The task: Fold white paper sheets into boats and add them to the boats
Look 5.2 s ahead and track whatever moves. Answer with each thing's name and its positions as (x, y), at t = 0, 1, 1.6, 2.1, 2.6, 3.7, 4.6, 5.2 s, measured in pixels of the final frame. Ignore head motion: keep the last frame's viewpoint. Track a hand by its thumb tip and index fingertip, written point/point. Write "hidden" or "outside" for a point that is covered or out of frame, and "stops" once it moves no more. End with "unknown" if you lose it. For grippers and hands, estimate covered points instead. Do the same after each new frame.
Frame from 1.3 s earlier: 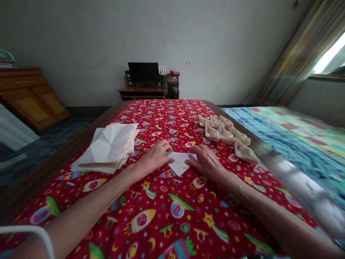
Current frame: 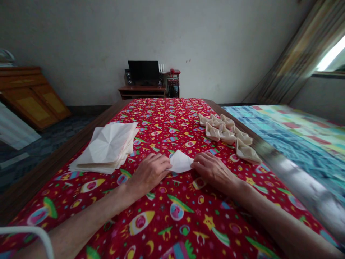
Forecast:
left hand: (170, 169)/(171, 168) (166, 164)/(162, 167) (167, 175)/(184, 165) (171, 176)/(187, 169) (159, 178)/(177, 167) (157, 161)/(163, 155) (167, 166)/(172, 158) (167, 164)/(171, 156)
right hand: (195, 169)/(194, 170) (194, 159)/(199, 163) (194, 159)/(199, 164) (187, 175)/(176, 161) (190, 191)/(185, 166) (185, 166)/(184, 166) (189, 167)/(184, 167) (184, 164)/(184, 166)

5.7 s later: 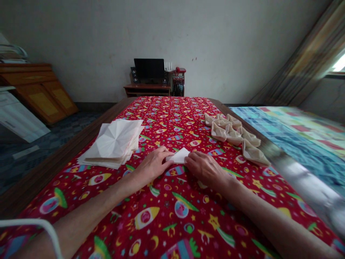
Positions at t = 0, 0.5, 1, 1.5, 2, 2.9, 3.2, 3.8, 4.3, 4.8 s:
folded white paper sheet: (181, 156) (181, 155) (180, 155) (178, 149) (183, 147) (187, 162) stops
left hand: (172, 160)/(176, 156) (169, 160)/(169, 163) (171, 158)/(171, 161) (183, 156)/(178, 145) (185, 150)/(185, 144) (178, 160)/(188, 155) (179, 161)/(186, 153) (182, 160)/(186, 160) (184, 164)/(186, 164) (178, 162)/(181, 164)
right hand: (188, 164)/(189, 167) (187, 162)/(189, 165) (189, 162)/(189, 164) (188, 155)/(189, 159) (192, 150)/(192, 154) (195, 160)/(190, 159) (196, 161)/(192, 160) (197, 160)/(192, 160) (198, 160)/(191, 155) (196, 164)/(193, 167)

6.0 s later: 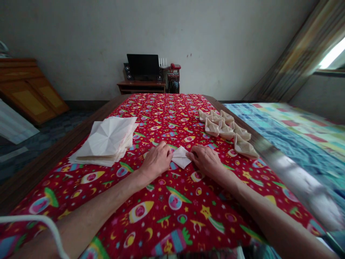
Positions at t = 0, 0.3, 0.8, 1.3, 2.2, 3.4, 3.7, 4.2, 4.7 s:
folded white paper sheet: (181, 157) (182, 157) (183, 158) (182, 157) (180, 158) (176, 158) stops
left hand: (171, 152)/(170, 155) (177, 155)/(180, 156) (171, 165)/(184, 158) (168, 164)/(180, 158) (173, 151)/(170, 157) (172, 155)/(178, 145) (173, 156)/(175, 154) (168, 168)/(181, 169) (170, 166)/(172, 167)
right hand: (189, 153)/(193, 156) (188, 154)/(193, 157) (191, 153)/(191, 152) (198, 169)/(184, 156) (185, 156)/(189, 162) (184, 155)/(182, 150) (183, 155)/(181, 157) (184, 156)/(181, 158) (187, 165)/(178, 163)

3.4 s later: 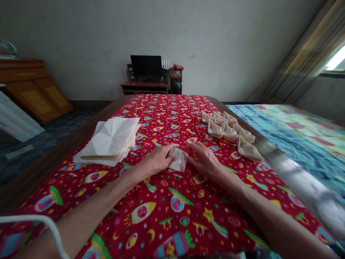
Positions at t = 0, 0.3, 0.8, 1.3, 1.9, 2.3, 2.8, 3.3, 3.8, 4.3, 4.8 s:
folded white paper sheet: (178, 159) (178, 160) (179, 158) (177, 158) (175, 156) (175, 156) (174, 156) (177, 156) (176, 156) (175, 156) (172, 153)
left hand: (174, 157)/(180, 147) (176, 157)/(177, 155) (170, 169)/(183, 170) (173, 168)/(174, 168) (167, 160)/(169, 162) (167, 157)/(164, 162) (166, 156)/(165, 156) (177, 174)/(182, 159) (172, 174)/(175, 160) (166, 157)/(165, 156) (174, 158)/(171, 153)
right hand: (187, 156)/(185, 152) (185, 156)/(183, 158) (186, 157)/(183, 160) (190, 167)/(181, 164) (184, 161)/(183, 166) (182, 157)/(186, 160) (183, 157)/(188, 159) (183, 156)/(186, 158) (190, 169)/(182, 170) (186, 164)/(182, 165) (179, 159)/(178, 157)

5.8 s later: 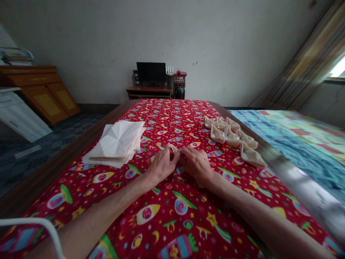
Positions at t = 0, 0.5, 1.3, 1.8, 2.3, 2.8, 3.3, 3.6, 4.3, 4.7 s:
folded white paper sheet: (174, 150) (180, 159) (180, 160) (179, 160) (179, 160) (178, 157) (178, 153) (181, 156) stops
left hand: (178, 153)/(176, 152) (175, 157)/(179, 157) (175, 158)/(173, 162) (175, 158)/(170, 160) (175, 159)/(169, 159) (175, 156)/(170, 160) (173, 155)/(174, 156) (178, 160)/(179, 159) (181, 162)/(181, 163) (179, 159)/(181, 161)
right hand: (181, 155)/(182, 158) (188, 157)/(185, 159) (185, 157)/(185, 159) (185, 157)/(188, 161) (183, 158)/(188, 160) (184, 157)/(186, 161) (182, 157)/(182, 149) (189, 159)/(187, 162) stops

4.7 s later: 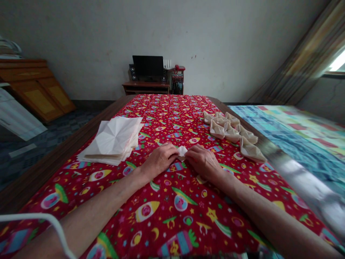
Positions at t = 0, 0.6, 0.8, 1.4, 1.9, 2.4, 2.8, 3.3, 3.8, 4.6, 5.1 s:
left hand: (178, 156)/(180, 157) (180, 150)/(175, 154) (178, 151)/(174, 154) (177, 151)/(172, 154) (176, 152)/(171, 154) (178, 148)/(176, 151) (182, 151)/(180, 153) (180, 145)/(181, 147) (182, 146)/(184, 148) (165, 147)/(164, 150) (173, 148)/(181, 143)
right hand: (188, 157)/(186, 159) (186, 152)/(188, 154) (185, 151)/(189, 154) (185, 152)/(190, 154) (183, 153)/(189, 153) (185, 153)/(187, 152) (187, 150)/(187, 153) (188, 147)/(189, 150) (186, 147)/(185, 151) (198, 145)/(197, 148) (196, 146)/(196, 149)

